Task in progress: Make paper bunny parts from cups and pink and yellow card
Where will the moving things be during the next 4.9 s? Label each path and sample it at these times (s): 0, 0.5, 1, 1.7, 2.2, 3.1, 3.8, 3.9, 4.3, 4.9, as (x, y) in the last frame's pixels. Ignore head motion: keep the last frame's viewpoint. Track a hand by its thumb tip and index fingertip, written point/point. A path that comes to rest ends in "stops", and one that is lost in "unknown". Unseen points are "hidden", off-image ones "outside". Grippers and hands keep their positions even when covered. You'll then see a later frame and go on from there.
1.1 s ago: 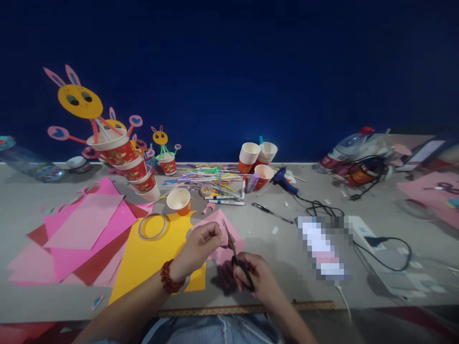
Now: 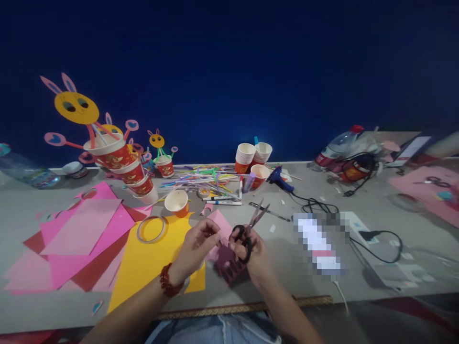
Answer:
black-handled scissors: (247, 232) (236, 244) (230, 255) (230, 255) (231, 255) (232, 256) stops
small pink paper cutout: (224, 242) (219, 233) (220, 232) (220, 232) (219, 233) (219, 236) (221, 240) stops
left hand: (232, 235)/(230, 238) (232, 232)/(230, 239) (233, 232)/(232, 239) (232, 233)/(231, 239) (232, 233)/(230, 239) (232, 235)/(231, 242) (236, 240)/(231, 247) stops
right hand: (238, 244)/(245, 237) (240, 252)/(241, 255) (237, 269)/(238, 272) (236, 269)/(241, 272) (235, 268)/(243, 273) (232, 271)/(244, 274) (234, 272)/(242, 276) (234, 273)/(243, 276) (234, 271)/(245, 276) (235, 270)/(250, 275)

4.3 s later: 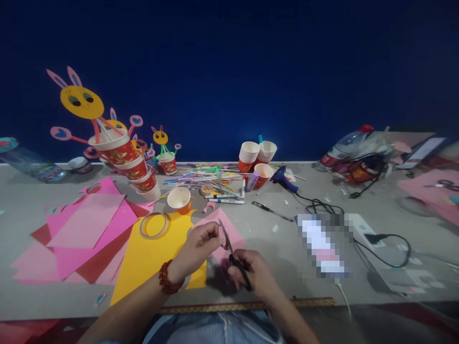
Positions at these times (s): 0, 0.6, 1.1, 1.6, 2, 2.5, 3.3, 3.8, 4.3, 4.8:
black-handled scissors: (233, 255) (236, 255) (249, 239) (250, 228) (249, 229) (250, 231) (232, 256) stops
left hand: (238, 238)/(231, 244) (236, 239)/(231, 245) (237, 243)/(232, 249) (232, 250)/(231, 252) (234, 247)/(232, 251) (236, 236)/(235, 243) (234, 229)/(231, 236) stops
right hand: (236, 269)/(246, 274) (236, 268)/(251, 274) (247, 252)/(254, 251) (241, 242)/(249, 234) (240, 245)/(247, 237) (237, 243)/(245, 238) (235, 270)/(239, 272) (233, 269)/(240, 273) stops

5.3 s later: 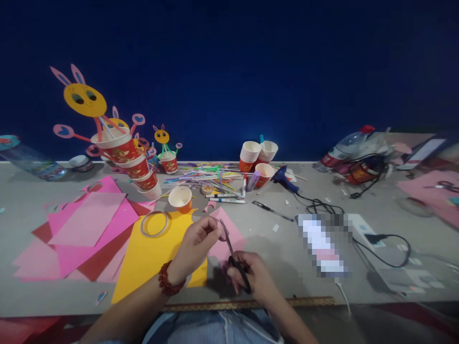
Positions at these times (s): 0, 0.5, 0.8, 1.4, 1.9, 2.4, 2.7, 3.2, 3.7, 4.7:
black-handled scissors: (233, 256) (234, 256) (234, 256) (236, 258) (237, 259) (239, 259) (240, 255) (243, 229) (239, 228) (234, 252)
small pink paper cutout: (222, 231) (222, 234) (222, 235) (222, 237) (222, 238) (221, 239) (222, 239) (228, 247) (225, 241) (217, 226)
left hand: (234, 229)/(231, 238) (235, 232)/(232, 241) (235, 233)/(232, 241) (235, 235)/(231, 243) (236, 235)/(232, 244) (236, 237)/(229, 244) (237, 238)/(229, 245) (238, 249)/(235, 254) (235, 242)/(233, 245) (233, 231)/(233, 233)
right hand: (234, 272)/(245, 275) (234, 274)/(247, 276) (234, 274)/(248, 276) (236, 274)/(251, 277) (236, 274)/(254, 278) (238, 272)/(260, 277) (241, 271)/(254, 272) (239, 245)/(244, 244) (235, 242)/(243, 242) (238, 271)/(245, 273)

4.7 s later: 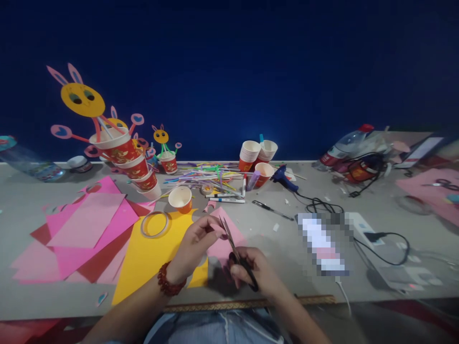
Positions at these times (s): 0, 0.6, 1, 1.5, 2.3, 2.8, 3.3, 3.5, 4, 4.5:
black-handled scissors: (235, 252) (235, 253) (235, 253) (237, 254) (247, 243) (245, 227) (254, 231) (249, 230) (244, 232) (251, 234)
small pink paper cutout: (218, 226) (217, 227) (217, 227) (217, 229) (221, 232) (229, 238) (222, 240) (228, 240) hidden hidden
left hand: (233, 232)/(233, 233) (233, 232)/(231, 234) (233, 232)/(231, 234) (233, 232)/(231, 233) (234, 232)/(233, 235) (238, 239)/(240, 238) (233, 240)/(232, 245) (239, 241)/(238, 246) (217, 240)/(215, 228) (220, 233)/(220, 231)
right hand: (239, 272)/(246, 273) (237, 272)/(248, 274) (237, 272)/(249, 275) (237, 272)/(252, 274) (241, 259)/(250, 255) (238, 242)/(246, 241) (253, 238)/(255, 232) (243, 243)/(246, 235) (255, 241)/(257, 237) (255, 241)/(257, 239)

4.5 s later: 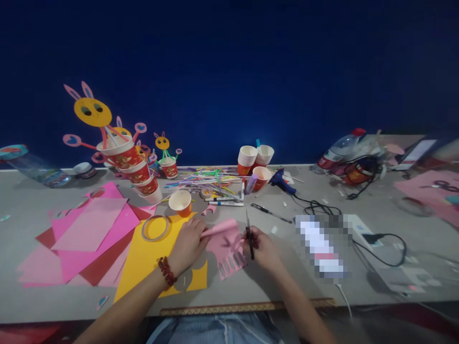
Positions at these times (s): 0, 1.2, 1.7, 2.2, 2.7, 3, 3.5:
black-handled scissors: (250, 236) (262, 226) (236, 242) (234, 240) (233, 241) (245, 235) (251, 251)
small pink paper cutout: hidden (251, 226) (225, 250) stops
left hand: (219, 236)/(220, 233) (237, 238)/(239, 233) (235, 248)/(238, 250) (231, 250)/(234, 243) (238, 251)/(242, 247) (235, 247)/(234, 246) (235, 246)/(231, 252)
right hand: (253, 243)/(255, 241) (261, 230)/(263, 228) (243, 250)/(248, 249) (244, 249)/(246, 248) (244, 250)/(245, 248) (246, 241)/(249, 236) (253, 252)/(254, 247)

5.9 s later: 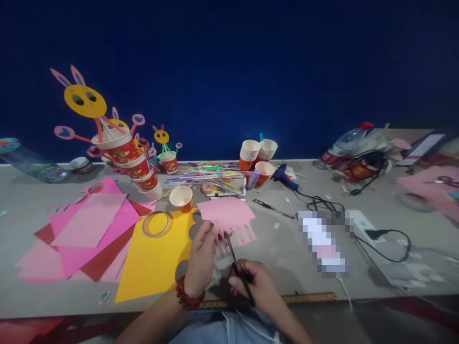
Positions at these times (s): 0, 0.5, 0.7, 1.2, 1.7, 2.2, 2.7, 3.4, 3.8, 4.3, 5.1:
pink card sheet with cut-out edge: (227, 219) (228, 218) (228, 218) (228, 218) (228, 218) (228, 219) (227, 220) (229, 220) (234, 225) (237, 230) (238, 229)
right hand: (237, 279)/(248, 287) (236, 272)/(249, 280) (237, 271)/(251, 279) (238, 270)/(253, 279) (235, 271)/(253, 280) (236, 270)/(254, 278) (237, 271)/(254, 279) (234, 270)/(252, 279) (247, 275)/(248, 292) (240, 275)/(247, 288) (240, 274)/(247, 285)

